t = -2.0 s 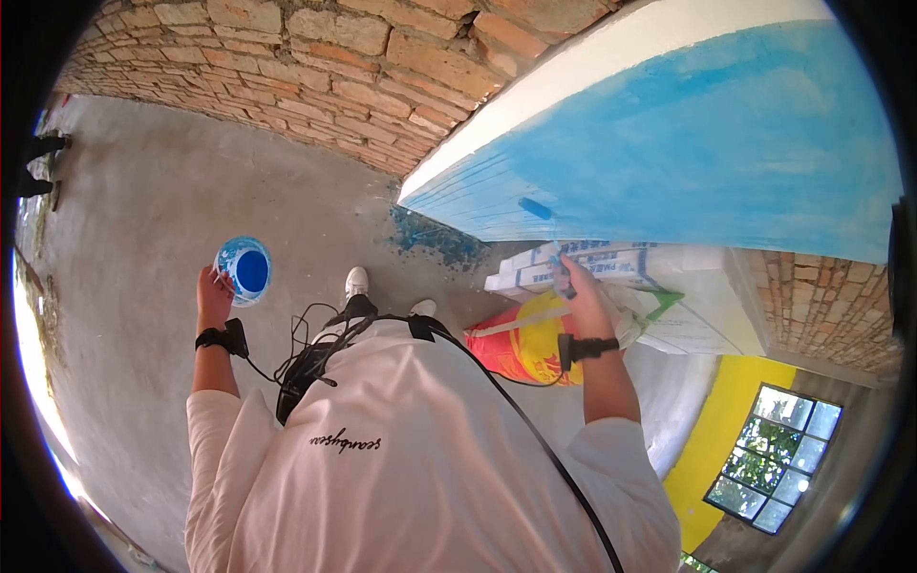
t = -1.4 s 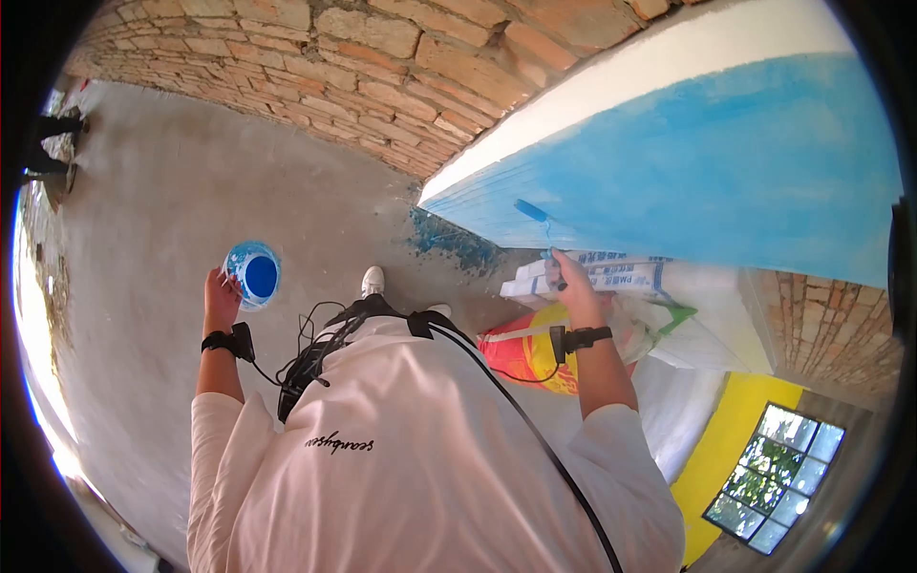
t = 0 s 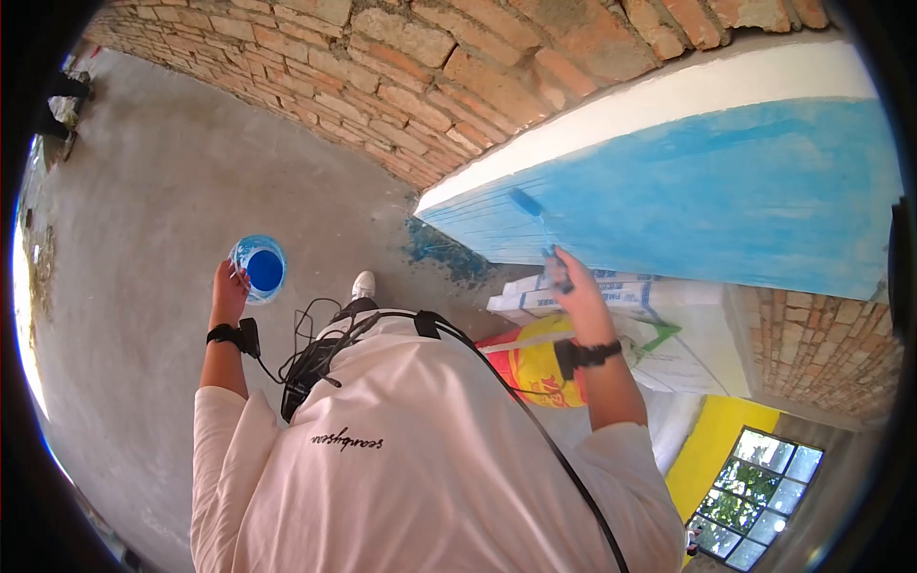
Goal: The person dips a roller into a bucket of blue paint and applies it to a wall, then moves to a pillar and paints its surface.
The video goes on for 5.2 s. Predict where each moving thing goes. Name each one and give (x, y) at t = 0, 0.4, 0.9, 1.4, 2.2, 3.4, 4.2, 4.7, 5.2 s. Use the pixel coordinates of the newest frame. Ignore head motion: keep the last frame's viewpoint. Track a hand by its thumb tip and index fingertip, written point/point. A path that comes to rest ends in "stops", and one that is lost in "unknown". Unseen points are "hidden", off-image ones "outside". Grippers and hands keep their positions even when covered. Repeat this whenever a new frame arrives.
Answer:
small blue paint bucket: (258, 269) (260, 275) (272, 259) (283, 257) (341, 252) (553, 512) (530, 572) outside outside
blue paint roller: (547, 232) (529, 224) (583, 243) (594, 254) (559, 320) (511, 557) outside outside outside
left hand: (226, 259)/(239, 262) (230, 265)/(241, 268) (244, 251)/(254, 254) (254, 239)/(264, 244) (338, 231)/(333, 239) (573, 507)/(566, 506) outside outside outside
right hand: (558, 246)/(555, 253) (534, 237)/(530, 243) (591, 275)/(586, 279) (600, 285)/(592, 285) (554, 369)/(550, 372) (488, 565)/(482, 562) outside outside outside

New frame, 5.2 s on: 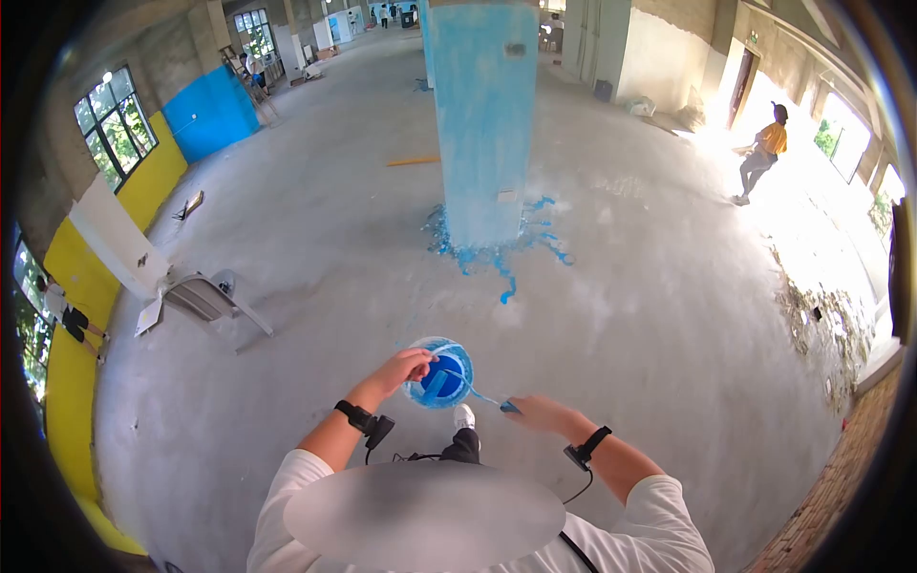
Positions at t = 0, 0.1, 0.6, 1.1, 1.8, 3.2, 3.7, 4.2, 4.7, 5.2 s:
small blue paint bucket: (438, 372) (452, 350) (490, 264) (514, 207) (510, 174) (488, 138) (474, 142) (447, 142) (438, 141) (431, 140)
blue paint roller: (470, 390) (478, 363) (511, 283) (525, 214) (526, 194) (507, 147) (494, 150) (468, 150) (462, 145) (477, 92)
left hand: (426, 356)/(435, 362) (445, 333)/(452, 340) (500, 249)/(501, 260) (516, 194)/(518, 203) (506, 165)/(510, 171) (482, 128)/(485, 134) (468, 131)/(473, 137) (450, 131)/(450, 138) (439, 128)/(440, 134) (424, 130)/(427, 135)
right hand: (509, 415)/(514, 409) (512, 389)/(517, 387) (527, 290)/(535, 294) (539, 220)/(544, 223) (545, 199)/(548, 205) (528, 152)/(529, 160) (516, 151)/(519, 160) (487, 151)/(492, 158) (480, 148)/(486, 155) (491, 105)/(493, 109)

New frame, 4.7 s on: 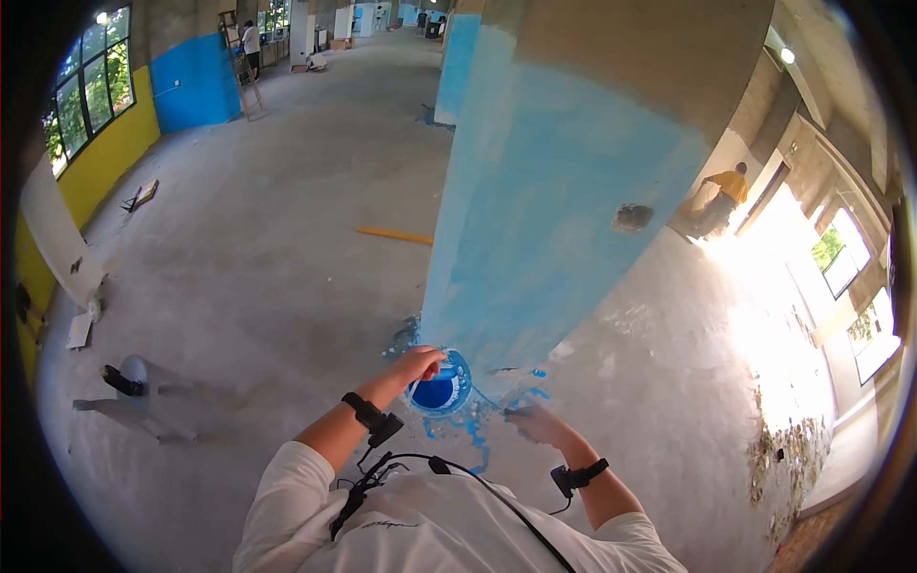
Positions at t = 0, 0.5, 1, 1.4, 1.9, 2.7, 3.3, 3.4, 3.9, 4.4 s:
small blue paint bucket: (437, 382) (422, 363) (301, 413) (270, 457) (284, 449) (252, 495) (232, 458) (233, 451) (246, 445) (246, 440)
blue paint roller: (477, 393) (540, 310) (584, 133) (536, 210) (551, 162) (599, 318) (631, 219) (615, 169) (530, 259) (577, 156)
left hand: (443, 354)/(442, 364) (412, 337)/(416, 346) (283, 389)/(289, 396) (248, 432)/(254, 441) (266, 442)/(268, 447) (217, 479)/(224, 488) (202, 446)/(209, 444) (205, 442)/(213, 441) (219, 432)/(228, 434) (218, 427)/(227, 431)
right hand: (510, 417)/(516, 431) (561, 362)/(560, 365) (569, 208)/(568, 213) (518, 272)/(522, 274) (525, 230)/(529, 237) (599, 379)/(599, 380) (626, 287)/(624, 299) (608, 236)/(604, 251) (514, 307)/(518, 313) (555, 215)/(550, 229)

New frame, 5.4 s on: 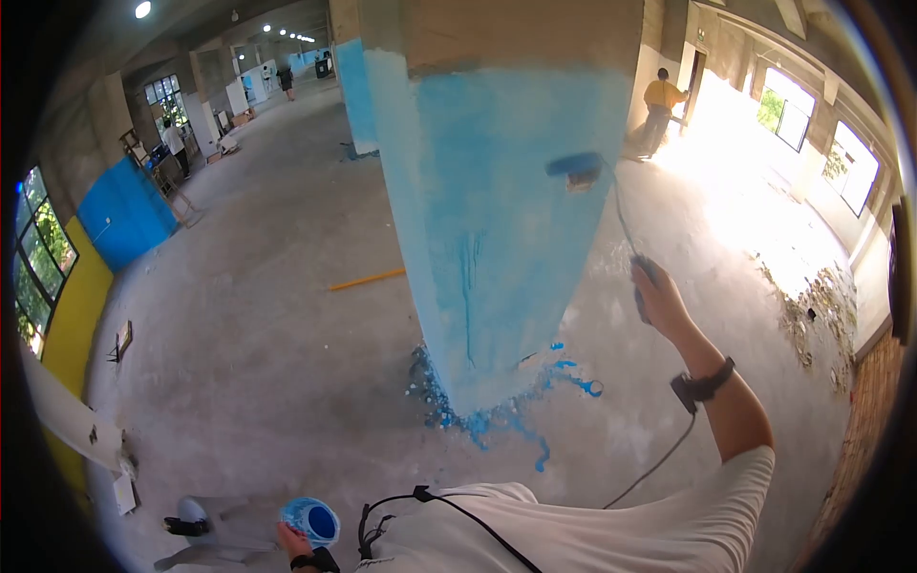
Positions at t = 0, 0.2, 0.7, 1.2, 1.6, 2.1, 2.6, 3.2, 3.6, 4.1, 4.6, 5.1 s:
small blue paint bucket: (311, 523) (316, 524) (330, 534) (319, 504) (348, 482) (404, 427) (432, 434) (425, 431) (419, 425) (432, 424) (460, 419) (488, 413)
blue paint roller: (619, 212) (572, 142) (543, 242) (527, 270) (544, 309) (469, 412) (456, 428) (471, 437) (475, 440) (477, 442) (504, 434) (538, 419)
left hand: (280, 521)/(287, 527) (283, 523)/(292, 530) (300, 527)/(305, 534) (289, 503)/(292, 506) (310, 469)/(314, 475) (376, 417)/(385, 421) (427, 413)/(431, 420) (417, 410)/(422, 416) (423, 405)/(429, 411) (424, 400)/(432, 405) (446, 401)/(454, 406) (466, 394)/(474, 398)
right hand: (635, 269)/(635, 282) (584, 199)/(582, 214) (553, 285)/(561, 288) (537, 312)/(546, 315) (557, 353)/(561, 349) (517, 424)/(518, 412) (471, 434)/(481, 427) (497, 434)/(510, 447) (514, 446)/(508, 462) (509, 445)/(503, 460) (540, 435)/(541, 449) (575, 418)/(572, 432)

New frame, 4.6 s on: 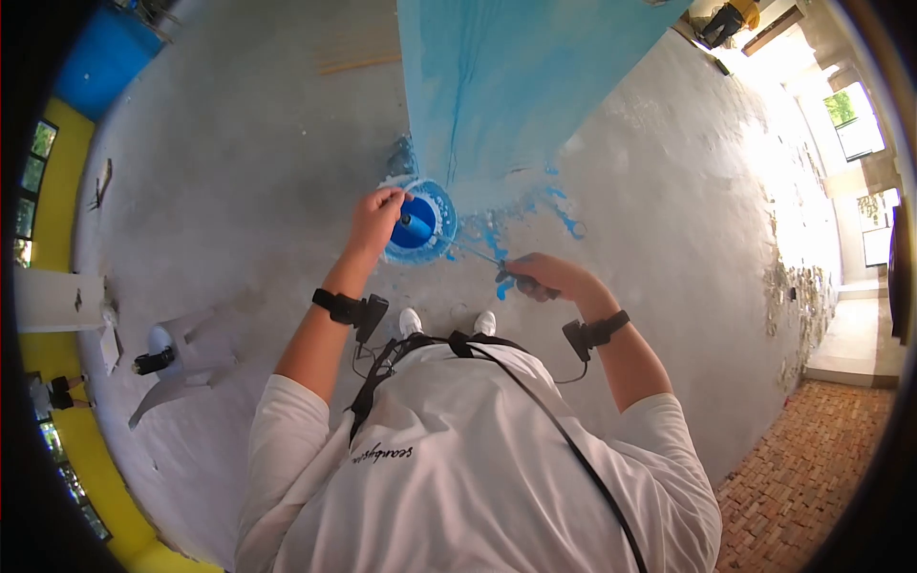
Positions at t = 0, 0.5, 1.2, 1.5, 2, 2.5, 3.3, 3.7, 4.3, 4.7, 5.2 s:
small blue paint bucket: (415, 221) (451, 218) (400, 217) (324, 265) (293, 389) (286, 365) (297, 376) (294, 393) (304, 392) (311, 388) (295, 389)
blue paint roller: (466, 251) (511, 243) (611, 74) outside outside outside (610, 5) (555, 95) (567, 104) (634, 72) outside
left hand: (401, 193)/(410, 202) (428, 188)/(437, 195) (368, 195)/(378, 203) (292, 251)/(300, 254) (270, 369)/(270, 366) (267, 370)/(270, 365) (271, 377)/(274, 376) (265, 401)/(266, 395) (272, 409)/(271, 401) (282, 397)/(284, 389) (272, 400)/(273, 395)
right hand: (508, 265)/(504, 282) (555, 257)/(546, 272) (643, 136)/(637, 144) (683, 55)/(677, 58) outside (596, 32)/(605, 37) (595, 60)/(601, 67) (552, 139)/(560, 141) (566, 149)/(577, 146) (646, 128)/(647, 127) (706, 34)/(698, 41)

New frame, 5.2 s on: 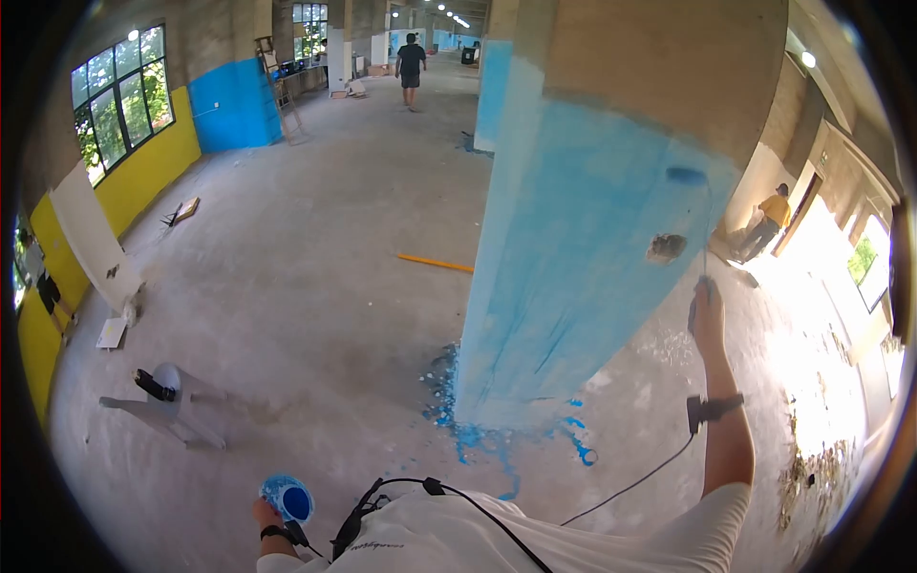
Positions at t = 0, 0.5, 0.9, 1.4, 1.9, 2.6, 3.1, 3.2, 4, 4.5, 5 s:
small blue paint bucket: (287, 500) (286, 496) (290, 467) (288, 484) (281, 497) (281, 505) (288, 506) (290, 506) (290, 492) (305, 480) (338, 458)
blue paint roller: (708, 229) (654, 256) (686, 194) (630, 286) (561, 328) (538, 318) (546, 277) (534, 320) (565, 340) (624, 283) (595, 355)
left hand: (260, 495)/(264, 492) (264, 467)/(269, 472) (263, 460)/(266, 465) (266, 470)/(267, 475) (259, 490)/(262, 493) (259, 497)/(262, 502) (266, 501)/(266, 502) (268, 499)/(269, 502) (263, 481)/(265, 483) (273, 465)/(272, 472) (310, 443)/(309, 446)
right hand: (700, 285)/(694, 292) (643, 302)/(647, 306) (664, 244)/(668, 252) (614, 329)/(616, 334) (539, 367)/(543, 369) (517, 357)/(528, 357) (524, 325)/(531, 329) (516, 359)/(526, 360) (556, 375)/(564, 376) (618, 328)/(623, 330) (593, 391)/(597, 391)

